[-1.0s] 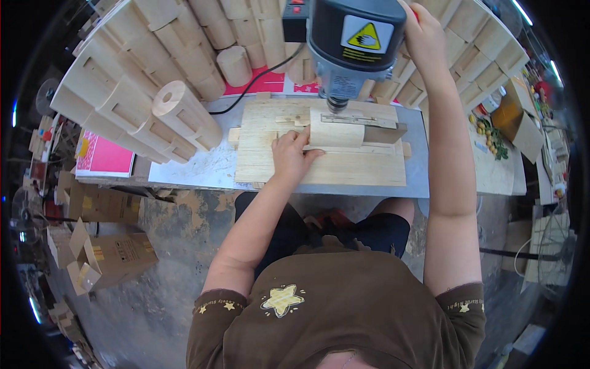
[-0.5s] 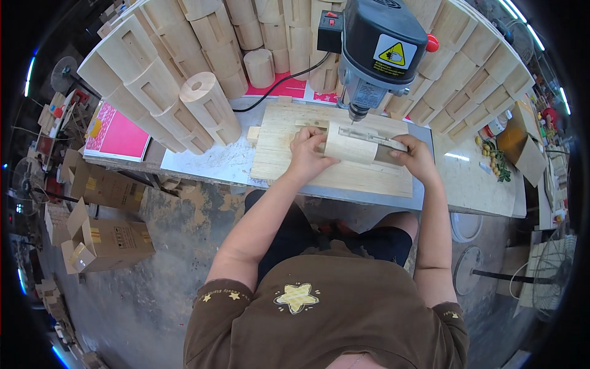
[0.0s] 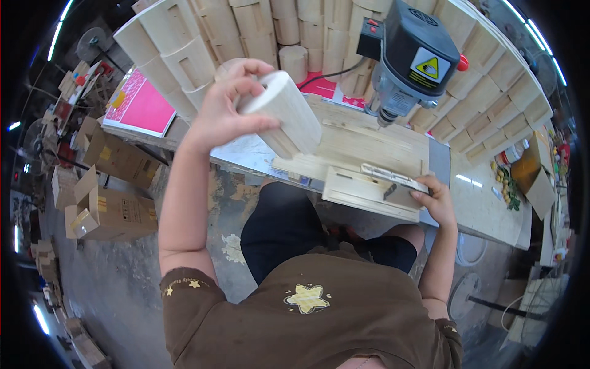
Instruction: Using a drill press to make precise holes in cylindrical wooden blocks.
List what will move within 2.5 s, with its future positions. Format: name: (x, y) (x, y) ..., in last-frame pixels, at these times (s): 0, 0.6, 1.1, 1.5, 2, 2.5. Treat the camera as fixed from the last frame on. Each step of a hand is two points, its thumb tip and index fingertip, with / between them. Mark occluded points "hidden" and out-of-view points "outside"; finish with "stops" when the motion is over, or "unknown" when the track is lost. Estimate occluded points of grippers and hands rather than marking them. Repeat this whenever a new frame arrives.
wooden cylinder block with center hole: (282, 114) (229, 52) (225, 47) stops
left hand: (276, 127)/(263, 101) (224, 51)/(217, 35) (286, 44)/(280, 14) (313, 65)/(288, 61) (307, 67)/(281, 72) (297, 75)/(272, 65)
right hand: (413, 194)/(414, 183) (411, 199)/(414, 189) (411, 203)/(414, 192) (409, 209)/(412, 197) stops

